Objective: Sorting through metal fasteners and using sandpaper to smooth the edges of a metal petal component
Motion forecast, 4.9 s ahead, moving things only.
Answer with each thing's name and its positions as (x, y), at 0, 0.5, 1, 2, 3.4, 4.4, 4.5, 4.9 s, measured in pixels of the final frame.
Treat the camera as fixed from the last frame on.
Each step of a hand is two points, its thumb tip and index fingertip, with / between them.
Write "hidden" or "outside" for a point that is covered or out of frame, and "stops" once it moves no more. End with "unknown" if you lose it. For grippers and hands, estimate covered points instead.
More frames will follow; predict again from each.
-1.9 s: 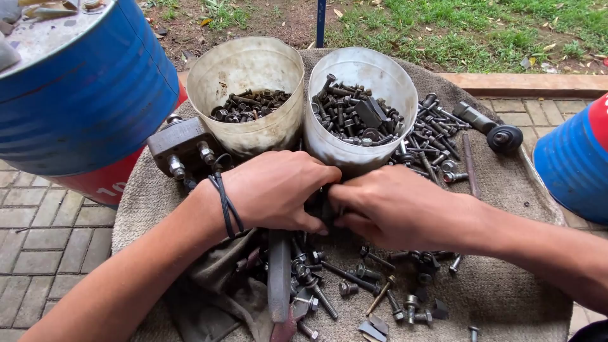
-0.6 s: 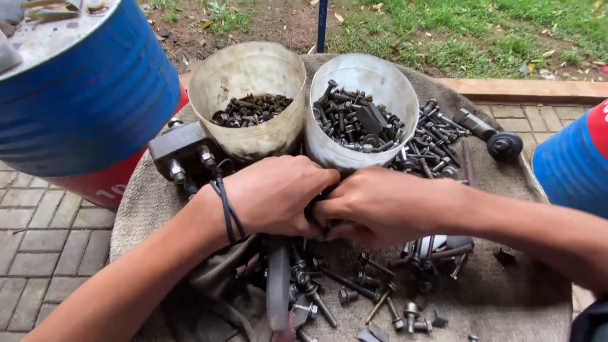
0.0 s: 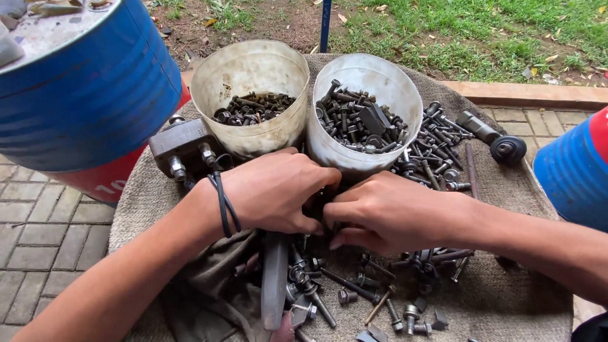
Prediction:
left hand: (317, 232)/(321, 193) (320, 218)/(330, 192) (319, 203)/(321, 191) (320, 205)/(317, 194) (321, 204)/(321, 194) (320, 203)/(319, 195) (326, 211)/(323, 196) (320, 203)/(318, 193)
right hand: (329, 245)/(340, 229) (335, 245)/(335, 237) (330, 234)/(334, 227) (346, 224)/(343, 222) (342, 251)/(347, 236) (347, 235)/(345, 223) (348, 227)/(333, 222) (351, 223)/(326, 212)

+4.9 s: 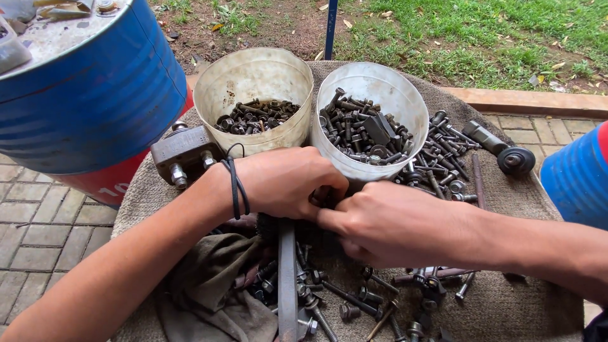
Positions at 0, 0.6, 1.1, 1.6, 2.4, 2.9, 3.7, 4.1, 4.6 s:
grey-handled wire brush: (287, 260) (287, 260) (287, 260) (287, 260) (293, 248) (320, 238) (321, 245) (328, 237) (331, 237)
piece of grey sandpaper: hidden hidden hidden hidden (332, 215) (360, 189) (330, 205) (318, 208) (319, 209)
left hand: (323, 214)/(320, 204) (324, 215)/(315, 203) (328, 229)/(322, 205) (327, 223)/(330, 221) (335, 210)/(335, 201) (365, 185)/(362, 171) (343, 206)/(330, 192) (332, 215)/(299, 168) (335, 206)/(279, 178)
right hand: (354, 235)/(328, 223) (360, 235)/(337, 225) (345, 243)/(344, 237) (328, 296)/(355, 289) (308, 324)/(321, 318) (356, 332)/(357, 326) (322, 318)/(342, 306) (305, 336)/(324, 321) (304, 341)/(325, 322)

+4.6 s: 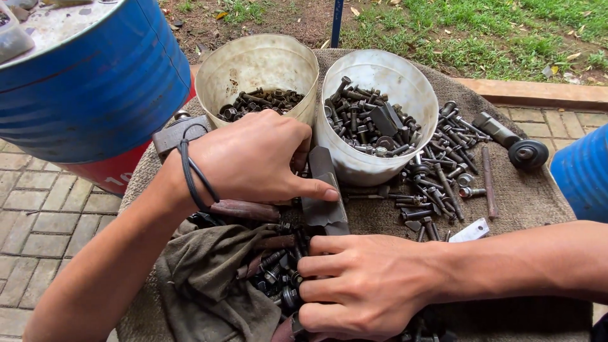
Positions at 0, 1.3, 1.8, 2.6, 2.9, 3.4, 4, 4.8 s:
grey-handled wire brush: (335, 230) (338, 249) stops
piece of grey sandpaper: (324, 201) (319, 212) (319, 212) (318, 211) (318, 212) (322, 211) (323, 214) (316, 212)
left hand: (340, 198)/(283, 168) (325, 195)/(278, 186) (330, 203)/(281, 191) (322, 198)/(292, 197) (323, 200)/(293, 197) (323, 198)/(287, 190) stops
right hand: (307, 334)/(328, 315) (335, 217)/(331, 216) (335, 221)/(332, 217) (334, 216)/(336, 214) (334, 229)/(335, 225) (327, 201)/(345, 203) (328, 204)/(348, 200) (330, 230)/(305, 201)

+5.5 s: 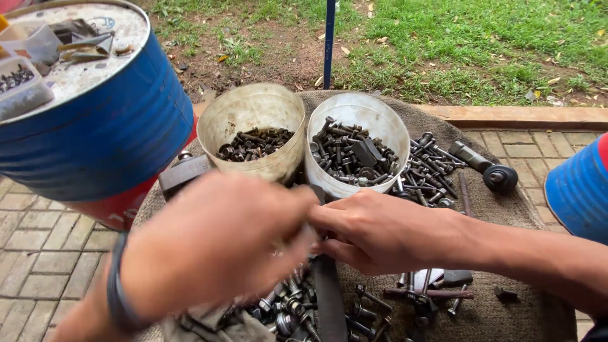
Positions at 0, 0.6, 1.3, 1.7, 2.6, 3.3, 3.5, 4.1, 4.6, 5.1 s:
left hand: (311, 234)/(280, 232) (387, 334)/(395, 338) (370, 315)/(355, 292) (310, 143)/(325, 154) (327, 181)/(266, 195) (310, 229)/(277, 247) (312, 221)/(275, 247) (310, 224)/(274, 242) (311, 222)/(272, 242) (311, 219)/(270, 241)
right hand: (322, 247)/(331, 237) (316, 231)/(314, 237) (319, 237)/(317, 241) (320, 237)/(321, 231) (327, 233)/(332, 234) (313, 229)/(318, 223) (316, 245)/(313, 238) (312, 252)/(317, 244) (313, 235)/(327, 234) (309, 234)/(331, 234)

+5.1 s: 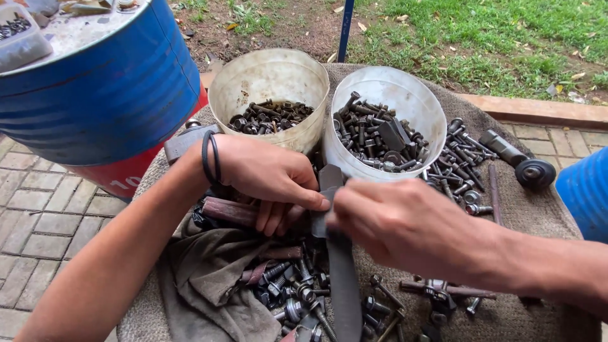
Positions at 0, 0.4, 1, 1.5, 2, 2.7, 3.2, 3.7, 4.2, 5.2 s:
small steel bolt: hidden hidden (329, 219) (348, 210) (345, 218) (346, 222) (345, 215) (344, 217) (343, 227) (334, 219)
right hand: (330, 221)/(354, 222) (330, 230)/(328, 220) (343, 221)/(333, 212) (359, 215)/(364, 211) (358, 219)/(358, 222) (357, 227)/(370, 230) (354, 219)/(374, 223) (359, 215)/(339, 209) (357, 223)/(355, 228) (348, 222)/(338, 213)

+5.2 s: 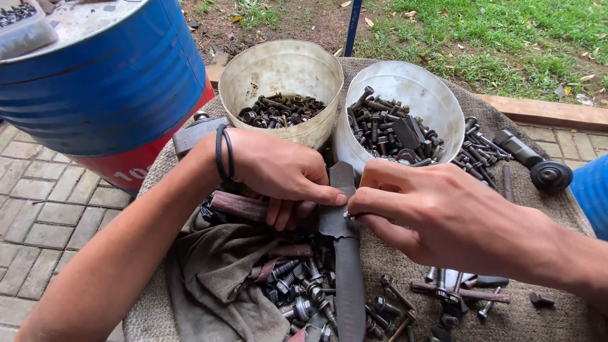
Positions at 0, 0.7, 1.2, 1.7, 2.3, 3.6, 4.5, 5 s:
small steel bolt: (349, 216) (364, 230) (362, 221) (359, 224) (361, 236) (359, 226) (357, 215) (358, 217)
right hand: (363, 220)/(353, 210) (375, 226)/(373, 226) (377, 218)/(371, 219) (367, 226)/(374, 227) (370, 237)/(374, 237) (368, 222)/(377, 233) (364, 216)/(371, 217) (366, 221)/(370, 217)

